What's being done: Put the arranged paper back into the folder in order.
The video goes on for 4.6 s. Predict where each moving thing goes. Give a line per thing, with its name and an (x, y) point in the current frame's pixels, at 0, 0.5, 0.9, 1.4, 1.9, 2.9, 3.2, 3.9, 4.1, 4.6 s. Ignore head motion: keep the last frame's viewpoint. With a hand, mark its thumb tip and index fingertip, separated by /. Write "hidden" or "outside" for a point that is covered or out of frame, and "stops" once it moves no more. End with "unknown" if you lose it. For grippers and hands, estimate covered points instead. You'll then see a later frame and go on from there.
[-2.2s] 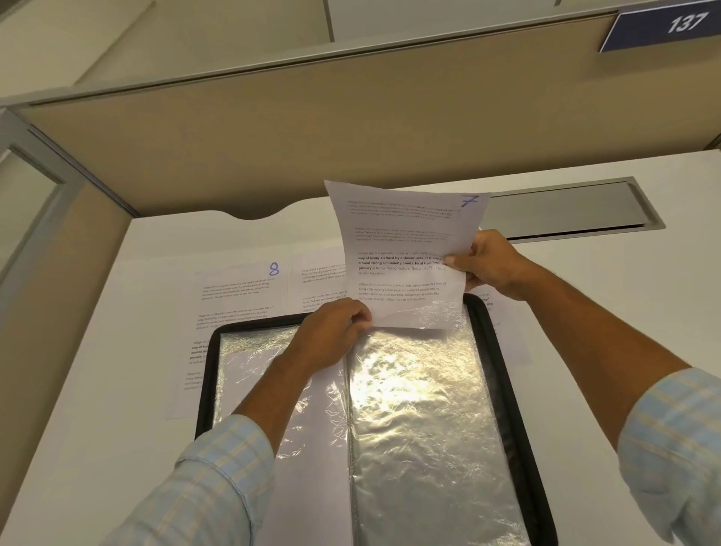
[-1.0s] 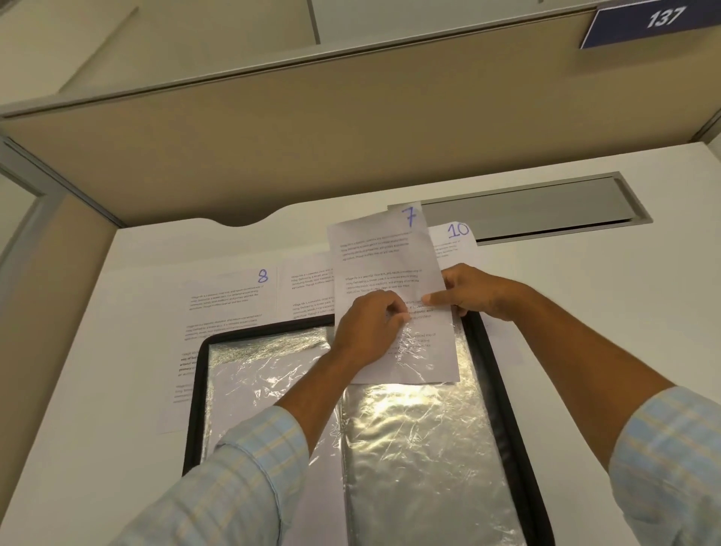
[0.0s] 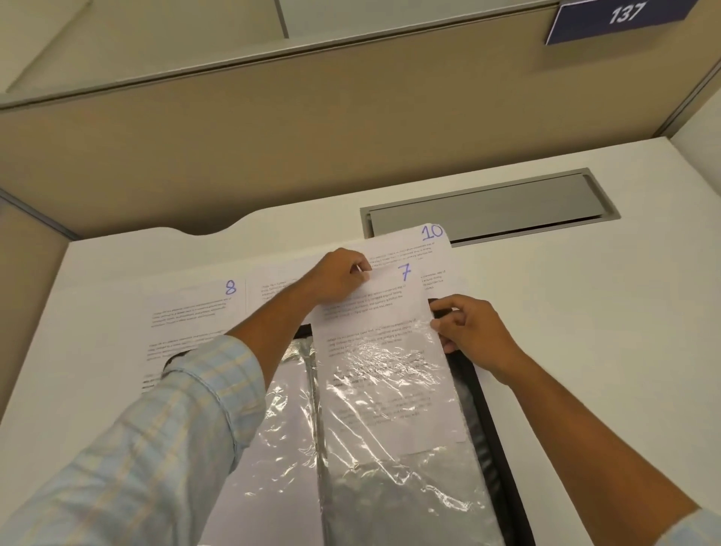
printed sheet numbered 7: (385, 360) (391, 424) (398, 458) (410, 460) (360, 475) (244, 506) (233, 517) stops
printed sheet numbered 8: (186, 335) (186, 335) (186, 335) (186, 335) (186, 335) (186, 335) (186, 335) (197, 339) (197, 340) (110, 338)
clear plastic folder sleeve: (403, 439) (399, 439) (400, 452) (407, 460) (358, 471) (236, 503) (227, 514) stops
left hand: (363, 275)/(367, 279) (379, 320)/(376, 328) (377, 337)/(373, 345) (410, 436)/(397, 438) (340, 460)/(351, 446) (167, 514)/(153, 517) (150, 496)/(138, 495) (132, 414)/(121, 432) (128, 398)/(119, 408) (8, 385)/(31, 379)
right hand: (436, 323)/(431, 310) (438, 316)/(435, 299) (435, 319)/(435, 304) (445, 407)/(434, 423) (406, 460)/(392, 444) (373, 495)/(396, 456) (293, 505)/(330, 447) (179, 477)/(222, 416) (166, 488)/(217, 415) (173, 489)/(217, 415)

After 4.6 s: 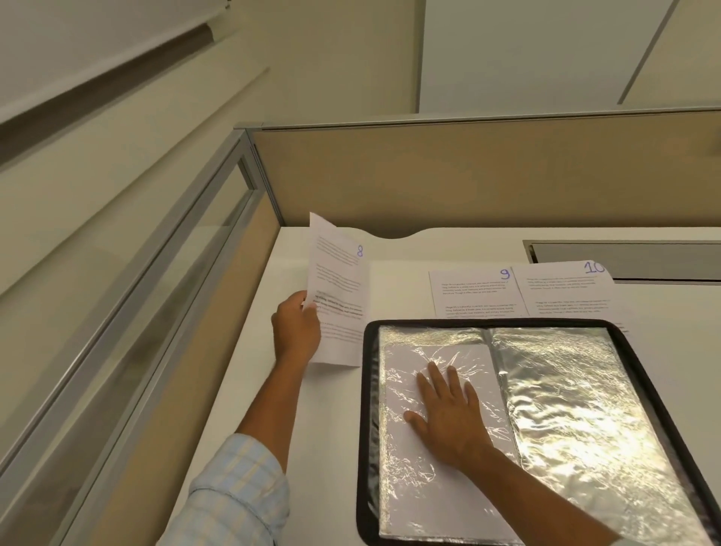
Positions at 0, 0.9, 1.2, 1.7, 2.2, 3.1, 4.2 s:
printed sheet numbered 8: (337, 295) (447, 345) (511, 381) (560, 379) (600, 276) (608, 237) (539, 267)
clear plastic folder sleeve: (586, 428) (586, 428) (586, 428) (586, 428) (564, 427) (579, 432) (583, 432)
left hand: (309, 302)/(319, 302) (408, 376)/(412, 360) (484, 402)/(484, 392) (535, 381)/(540, 376) (532, 333)/(532, 324) (549, 330)/(548, 337) (546, 339)/(537, 331)
right hand: (411, 409)/(421, 370) (519, 344)/(507, 336) (588, 382)/(579, 371) (631, 379)/(620, 371) (667, 286)/(669, 279) (656, 262)/(658, 254) (602, 278)/(598, 269)

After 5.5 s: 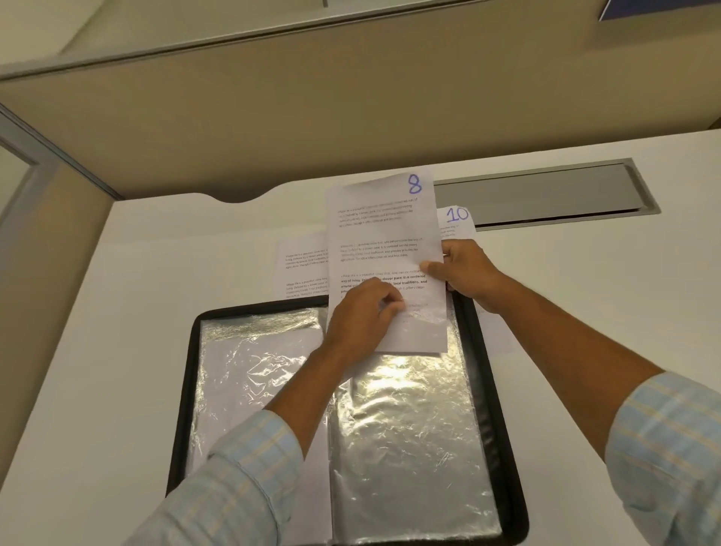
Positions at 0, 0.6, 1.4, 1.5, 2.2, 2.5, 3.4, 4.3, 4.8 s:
printed sheet numbered 8: (386, 265) (394, 305) (408, 384) (410, 387) (418, 430) (418, 435) (309, 460) (251, 456) (260, 423)
clear plastic folder sleeve: (411, 411) (409, 411) (412, 413) (412, 415) (416, 418) (415, 424) (312, 447) (251, 445) (260, 415)
left hand: (402, 303)/(400, 303) (374, 233)/(371, 216) (394, 293)/(396, 295) (402, 305)/(397, 296) (404, 319)/(408, 312) (399, 366)/(390, 351) (292, 418)/(298, 413) (204, 448)/(203, 413) (272, 373)/(262, 349)
right hand: (422, 264)/(418, 254) (430, 286)/(432, 292) (454, 302)/(451, 287) (455, 301)/(453, 286) (454, 303)/(451, 303) (463, 360)/(457, 370) (395, 455)/(407, 414) (390, 460)/(406, 421) (365, 410)/(386, 367)

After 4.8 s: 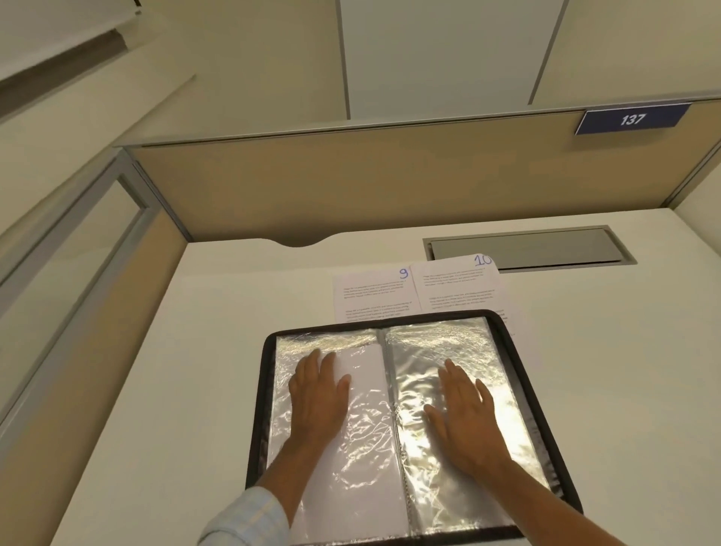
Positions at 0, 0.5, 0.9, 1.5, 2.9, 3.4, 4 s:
printed sheet numbered 9: (376, 301) (376, 300) (378, 299) (361, 255) (466, 366) (500, 300) (507, 252)
left hand: (344, 378)/(333, 359) (348, 305)/(337, 311) (342, 296)/(339, 295) (319, 218)/(319, 217) (395, 328)/(400, 322) (429, 333)/(427, 321) (424, 330)/(426, 334)
right hand: (431, 407)/(443, 373) (395, 334)/(405, 307) (396, 335)/(404, 309) (400, 340)/(408, 310) (512, 345)/(506, 340) (542, 302)/(539, 295) (536, 271)/(539, 261)

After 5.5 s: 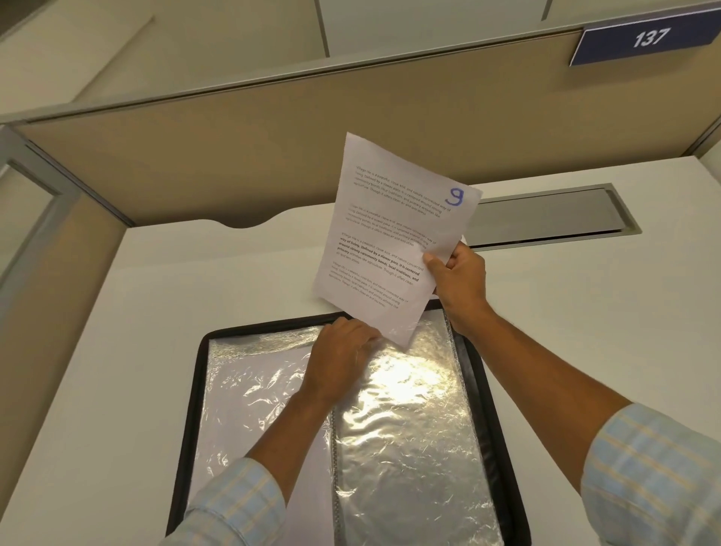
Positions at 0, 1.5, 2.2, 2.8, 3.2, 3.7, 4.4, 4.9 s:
printed sheet numbered 9: (394, 240) (393, 323) (394, 361) (413, 426) (414, 441) (413, 450) (356, 452) (259, 467)
clear plastic folder sleeve: (411, 428) (411, 432) (412, 431) (414, 424) (416, 432) (413, 444) (354, 451) (253, 465)
left hand: (377, 336)/(376, 337) (374, 328)/(372, 321) (379, 274)/(386, 276) (397, 334)/(389, 330) (385, 323)/(390, 311) (407, 418)/(396, 416) (337, 429)/(345, 427) (216, 456)/(204, 460)
right hand: (426, 255)/(430, 242) (420, 309)/(411, 297) (449, 321)/(451, 306) (453, 321)/(459, 315) (454, 328)/(460, 323) (462, 391)/(456, 399) (413, 454)/(414, 425) (405, 473)/(416, 427)

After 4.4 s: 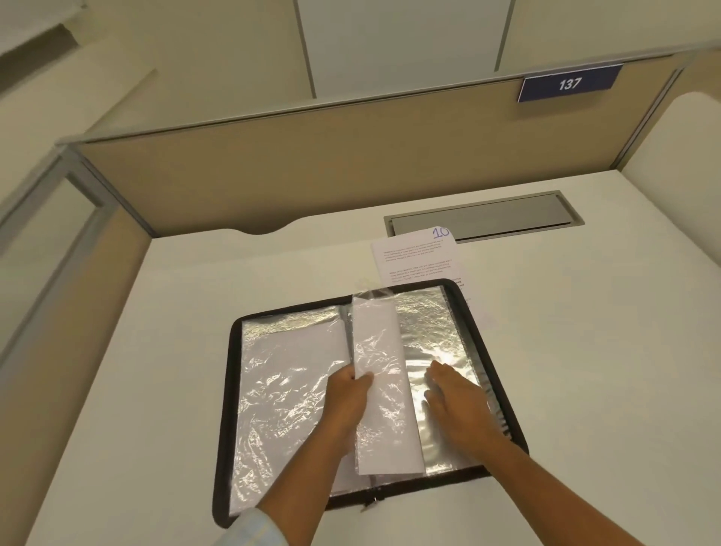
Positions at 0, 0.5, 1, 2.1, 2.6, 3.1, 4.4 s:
printed sheet numbered 9: (383, 388) (292, 417) (289, 421) (296, 350) stops
printed sheet numbered 10: (420, 265) (420, 265) (420, 265) (420, 265) (418, 266) (420, 261) (401, 335)
clear plastic folder sleeve: (383, 383) (292, 409) (289, 412) (294, 346) stops
left hand: (366, 373)/(372, 372) (262, 405)/(251, 410) (246, 421)/(239, 410) (382, 366)/(371, 343) (389, 266)/(374, 259) (391, 245)/(391, 245) (361, 290)/(361, 284)
right hand: (429, 390)/(426, 373) (424, 404)/(427, 374) (425, 406)/(427, 376) (432, 361)/(440, 331) (439, 308)/(449, 285) (440, 316)/(447, 291) (456, 291)/(444, 299)

